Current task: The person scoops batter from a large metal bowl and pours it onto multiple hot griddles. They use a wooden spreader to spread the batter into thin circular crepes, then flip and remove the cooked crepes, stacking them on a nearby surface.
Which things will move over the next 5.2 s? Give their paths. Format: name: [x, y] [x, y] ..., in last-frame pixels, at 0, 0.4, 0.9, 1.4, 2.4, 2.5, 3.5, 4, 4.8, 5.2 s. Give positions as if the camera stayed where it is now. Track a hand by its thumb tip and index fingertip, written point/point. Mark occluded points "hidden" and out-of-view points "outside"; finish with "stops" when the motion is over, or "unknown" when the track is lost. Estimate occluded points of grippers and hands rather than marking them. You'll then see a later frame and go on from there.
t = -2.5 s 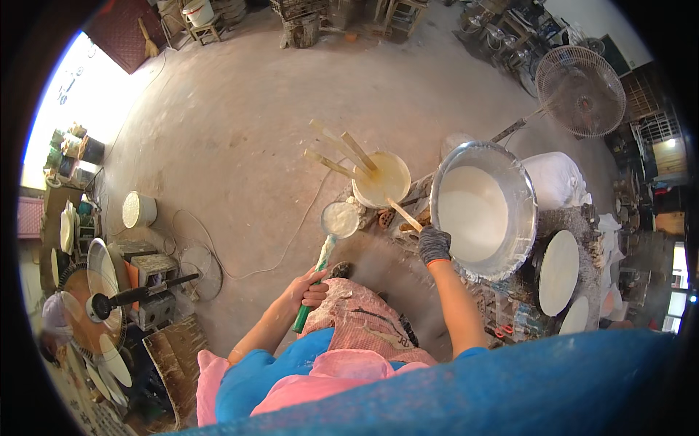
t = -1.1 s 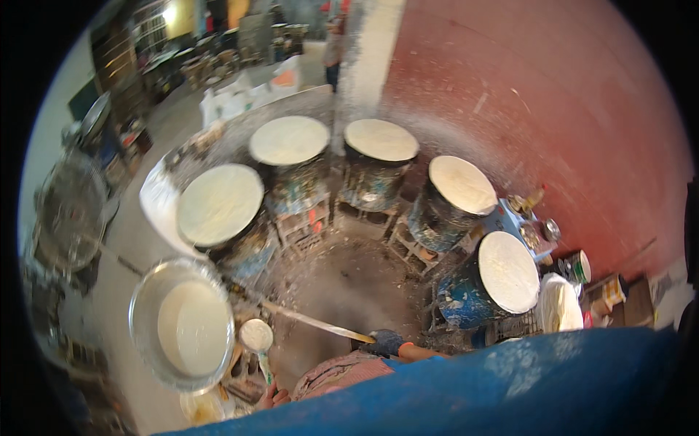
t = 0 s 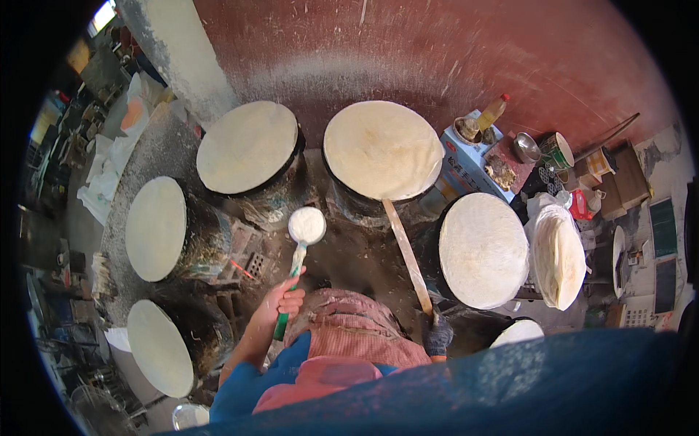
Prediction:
metal ladle with green handle: [298, 259] [313, 275] [300, 263] [286, 257] [290, 225] [291, 227] [266, 247] [273, 278] [359, 280] [359, 282]
long flat wooden spreader: [408, 257] [418, 260] [459, 134] [454, 114] [402, 94] [403, 95] [408, 45] [548, 76] [545, 234] [549, 229]
large thin round crepe: [383, 149] [383, 149] [383, 149] [383, 149] [380, 159] [379, 160] [386, 132] [476, 189] [575, 264] [564, 255]
left hand: [292, 278]/[305, 269] [311, 293]/[319, 282] [298, 284]/[306, 273] [284, 274]/[291, 264] [287, 249]/[298, 236] [288, 248]/[299, 235] [266, 268]/[274, 256] [273, 296]/[279, 285] [349, 297]/[360, 292] [348, 299]/[362, 293]
right hand: [426, 316]/[434, 305] [444, 313]/[449, 310] [438, 175]/[440, 180] [438, 160]/[441, 164] [424, 131]/[426, 127] [423, 132]/[425, 128] [441, 105]/[446, 101] [555, 167]/[556, 167] [562, 275]/[561, 275] [556, 279]/[556, 278]

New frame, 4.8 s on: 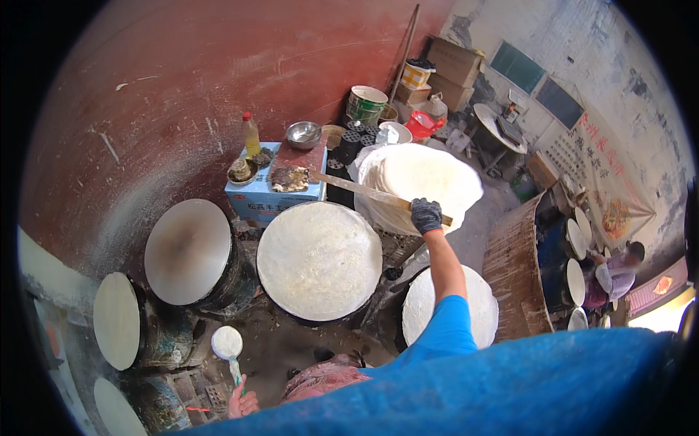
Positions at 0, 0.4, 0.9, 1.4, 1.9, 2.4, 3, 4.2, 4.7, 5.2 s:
metal ladle with green handle: [234, 367] [231, 370] [239, 423] outside outside hidden hidden [182, 243] [144, 221] [156, 321]
long flat wooden spreader: [366, 191] [370, 182] [180, 269] outside outside hidden outside [209, 251] [221, 232] [176, 240]
left hand: [239, 385]/[241, 375] [237, 388]/[240, 377] [248, 424]/[247, 422] outside outside unknown
right hand: [417, 206]/[417, 206] [418, 213]/[418, 211] [272, 265]/[272, 256] outside outside outside outside [260, 300]/[263, 285] [238, 276]/[244, 273] [210, 276]/[214, 270]

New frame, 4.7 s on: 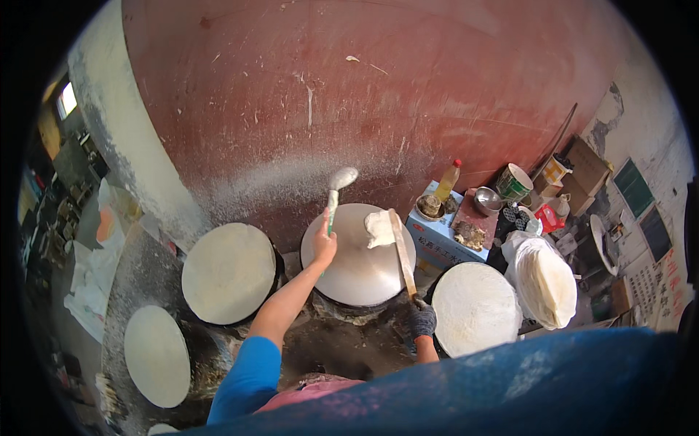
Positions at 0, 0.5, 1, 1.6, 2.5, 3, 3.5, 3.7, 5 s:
metal ladle with green handle: [332, 203] [289, 301] [290, 308] [280, 325] [274, 346] [273, 355] [271, 362] [276, 366] [256, 376]
long flat wooden spreader: [403, 254] [356, 238] [400, 240] [381, 238] [347, 226] [335, 242] [331, 254] [362, 274] [361, 307]
left hand: [331, 239]/[328, 214] [287, 330]/[281, 306] [289, 336]/[283, 312] [292, 354]/[278, 335] [286, 372]/[273, 358] [289, 381]/[273, 366] [289, 387]/[278, 375] [293, 388]/[282, 378] [261, 405]/[255, 385]
right hand: [403, 299]/[405, 299] [380, 289]/[383, 284] [393, 279]/[393, 277] [397, 273]/[396, 273] [393, 256]/[393, 260] [388, 250]/[386, 251] [391, 254]/[388, 255] [417, 262]/[413, 264] [378, 352]/[382, 346]

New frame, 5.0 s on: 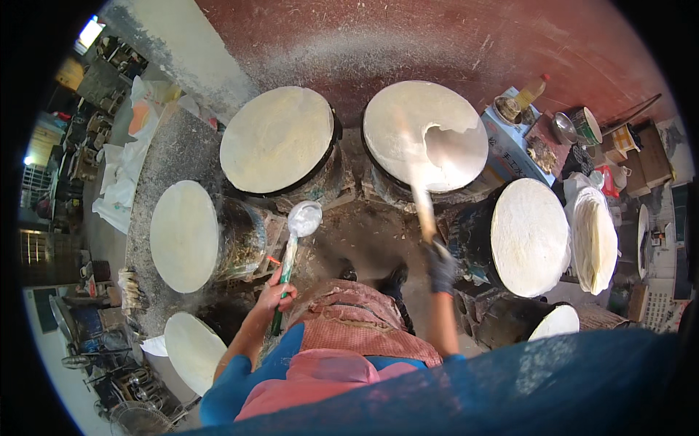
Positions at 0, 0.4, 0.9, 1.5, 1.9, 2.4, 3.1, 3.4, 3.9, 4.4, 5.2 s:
metal ladle with green handle: [291, 254] [288, 264] [304, 254] [334, 242] [332, 245] [315, 243] [343, 174] [387, 150] [375, 201] [398, 169] [397, 152]
long flat wooden spreader: [421, 192] [437, 185] [402, 179] [454, 161] [475, 117] [442, 151] [468, 154] [469, 177] [441, 201] [474, 194] [483, 203]
left hand: [291, 289]/[288, 265] [288, 301]/[288, 274] [303, 293]/[307, 265] [325, 275]/[333, 265] [326, 270]/[319, 291] [314, 272]/[313, 265] [346, 194]/[336, 198] [392, 173]/[387, 166] [367, 215]/[378, 207] [400, 180]/[401, 178] [388, 168]/[394, 163]
right hand: [428, 247]/[433, 240] [428, 244]/[432, 237] [438, 234]/[442, 229] [463, 231]/[467, 231] [475, 172]/[474, 170] [448, 211]/[447, 211] [476, 216]/[480, 207] [468, 237]/[471, 233] [457, 256]/[462, 250] [480, 258]/[487, 251] [468, 278]/[475, 277]

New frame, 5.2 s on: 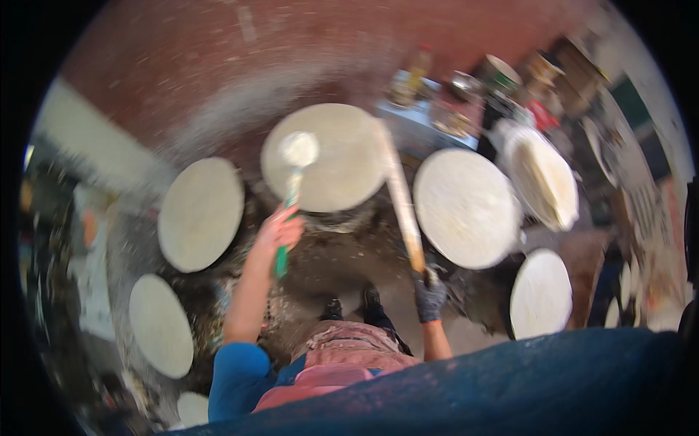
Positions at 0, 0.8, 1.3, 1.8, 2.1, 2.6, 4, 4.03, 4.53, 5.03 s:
metal ladle with green handle: [293, 190] [397, 315] [474, 236] [463, 257] [386, 304] [316, 322] [382, 330] [380, 330] [444, 339] [520, 331]
long flat wooden spreader: [401, 198] [511, 255] [491, 268] [491, 270] [456, 256] [428, 189] [495, 258] [495, 260] [527, 336] [517, 347]
left hand: [290, 208]/[294, 201] [398, 327]/[401, 317] [478, 250]/[475, 246] [451, 284]/[460, 267] [383, 316]/[394, 304] [316, 339]/[324, 327] [378, 347]/[387, 335] [376, 346]/[384, 334] [440, 353]/[443, 344] [518, 345]/[515, 337]
right hand: [414, 275]/[422, 271] [499, 312]/[502, 307] [487, 325]/[491, 316] [484, 326]/[490, 318] [460, 320]/[463, 315] [413, 247]/[412, 245] [501, 307]/[504, 299] [501, 312]/[504, 305] [500, 382]/[507, 378] [498, 396]/[505, 389]

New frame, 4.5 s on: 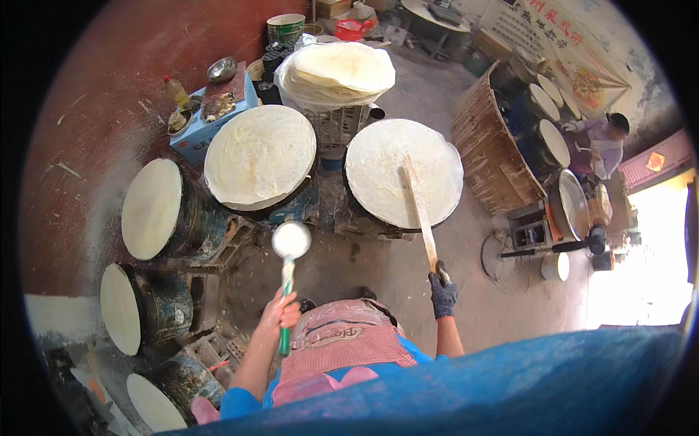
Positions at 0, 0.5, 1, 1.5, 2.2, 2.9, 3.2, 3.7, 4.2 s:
metal ladle with green handle: [287, 277] [387, 214] [362, 234] [342, 285] [340, 297] [286, 305] [260, 295] [287, 296] [253, 303]
long flat wooden spreader: [422, 213] [422, 230] [434, 233] [430, 230] [475, 151] [420, 183] [353, 177] [392, 172] [316, 179]
left hand: [294, 293]/[293, 283] [399, 229]/[390, 223] [364, 260]/[367, 241] [343, 300]/[349, 286] [340, 312]/[344, 300] [286, 321]/[292, 308] [258, 311]/[266, 299] [290, 311]/[297, 298] [260, 315]/[260, 305]
right hand: [432, 276]/[439, 266] [448, 290]/[451, 279] [458, 285]/[461, 273] [463, 280]/[466, 268] [466, 204]/[466, 202] [403, 236]/[405, 231] [383, 242]/[387, 230] [426, 229]/[432, 214] [357, 222]/[360, 213]

